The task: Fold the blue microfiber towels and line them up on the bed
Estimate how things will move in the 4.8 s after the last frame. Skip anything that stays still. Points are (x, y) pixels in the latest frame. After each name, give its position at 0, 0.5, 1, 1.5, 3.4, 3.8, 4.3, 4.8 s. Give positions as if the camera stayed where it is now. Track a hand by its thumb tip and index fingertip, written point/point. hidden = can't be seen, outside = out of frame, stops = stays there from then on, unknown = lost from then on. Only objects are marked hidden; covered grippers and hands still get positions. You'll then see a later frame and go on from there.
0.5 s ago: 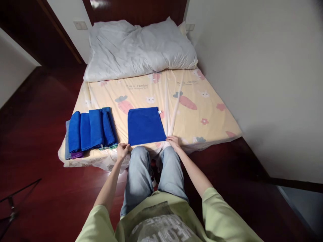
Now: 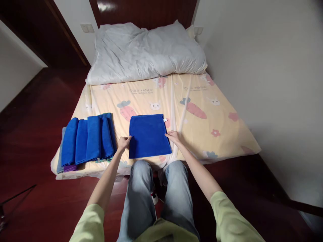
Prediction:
left hand: (131, 136)/(128, 142) (133, 117)/(132, 117) (133, 114)/(133, 114) (148, 124)/(146, 118) unknown
right hand: (164, 134)/(166, 134) (160, 115)/(161, 118) (162, 113)/(162, 116) (152, 123)/(152, 117) (169, 157)/(167, 151) (169, 157)/(165, 151) (170, 154)/(165, 149) (171, 154)/(165, 150)

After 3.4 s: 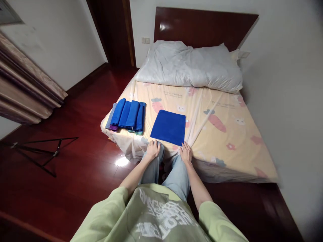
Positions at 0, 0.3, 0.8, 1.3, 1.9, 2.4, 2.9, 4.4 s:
right hand: (181, 147)/(181, 143) (181, 147)/(179, 142) (182, 145)/(179, 140) (184, 145)/(180, 141) (184, 143)/(183, 142) (186, 139)/(185, 142) (186, 138)/(184, 141) (176, 143)/(176, 137)

